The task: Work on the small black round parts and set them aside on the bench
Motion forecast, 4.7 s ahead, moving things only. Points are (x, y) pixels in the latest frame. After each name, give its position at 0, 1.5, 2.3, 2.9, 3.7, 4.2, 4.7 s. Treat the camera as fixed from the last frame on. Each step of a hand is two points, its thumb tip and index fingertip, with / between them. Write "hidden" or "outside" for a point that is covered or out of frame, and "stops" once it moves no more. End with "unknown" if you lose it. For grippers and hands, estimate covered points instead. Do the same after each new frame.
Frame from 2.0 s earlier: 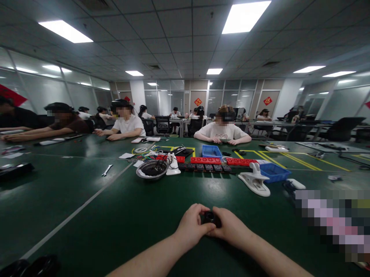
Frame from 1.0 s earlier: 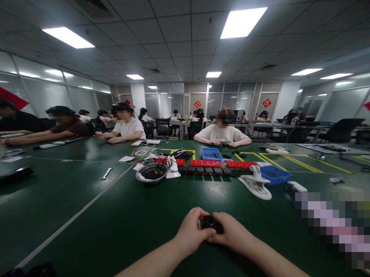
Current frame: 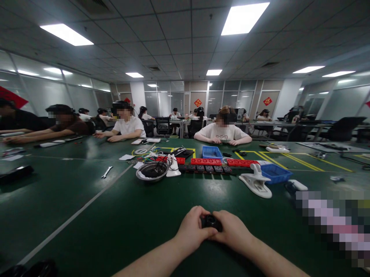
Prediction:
right hand: (209, 236)/(212, 225) (217, 240)/(214, 230) (217, 242)/(211, 224) (220, 237)/(211, 227) stops

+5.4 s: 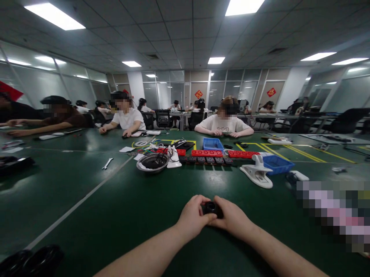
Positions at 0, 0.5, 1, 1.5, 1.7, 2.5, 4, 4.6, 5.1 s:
right hand: (211, 221)/(212, 209) (219, 225)/(213, 217) (216, 225)/(218, 217) (212, 221)/(214, 212) (216, 227)/(213, 215) (215, 223)/(217, 216) (217, 223)/(217, 217) (211, 222)/(212, 210) (216, 223)/(212, 214)

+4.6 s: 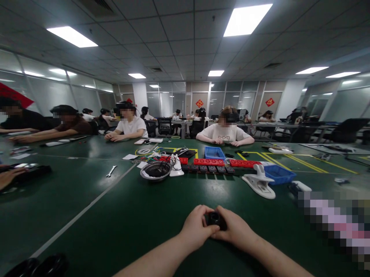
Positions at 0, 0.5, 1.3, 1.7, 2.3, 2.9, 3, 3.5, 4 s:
left hand: (216, 229)/(214, 216) (216, 231)/(216, 212) (216, 227)/(211, 216) (216, 232)/(215, 217) (218, 233)/(216, 217) (216, 228)/(212, 216) (217, 231)/(214, 217) (220, 236)/(218, 218) (221, 237)/(219, 219)
right hand: (214, 233)/(215, 220) (220, 233)/(215, 224) (215, 226)/(216, 220) (219, 236)/(213, 225) (219, 234)/(217, 228) (213, 230)/(214, 220) (214, 234)/(213, 220) (222, 236)/(215, 228) (222, 236)/(217, 229)

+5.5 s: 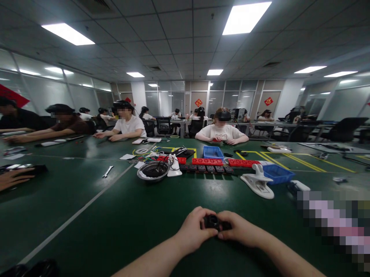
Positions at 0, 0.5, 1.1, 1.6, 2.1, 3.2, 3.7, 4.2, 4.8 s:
right hand: (220, 237)/(215, 231) (219, 235)/(218, 233) (211, 230)/(215, 228) (219, 240)/(215, 232) (218, 240)/(216, 231) (219, 242)/(216, 232) (222, 239)/(216, 233) (220, 239)/(216, 230) (216, 242)/(215, 227)

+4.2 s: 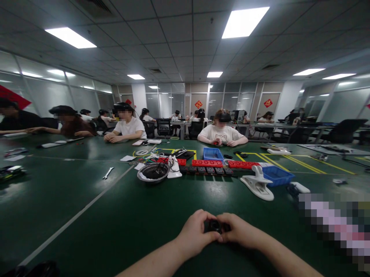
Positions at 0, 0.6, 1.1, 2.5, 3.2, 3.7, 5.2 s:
right hand: (220, 241)/(215, 232) (216, 244)/(215, 229) (221, 241)/(216, 235) (221, 243)/(214, 233) (219, 241)/(218, 232) (217, 244)/(213, 225) (214, 243)/(215, 227)

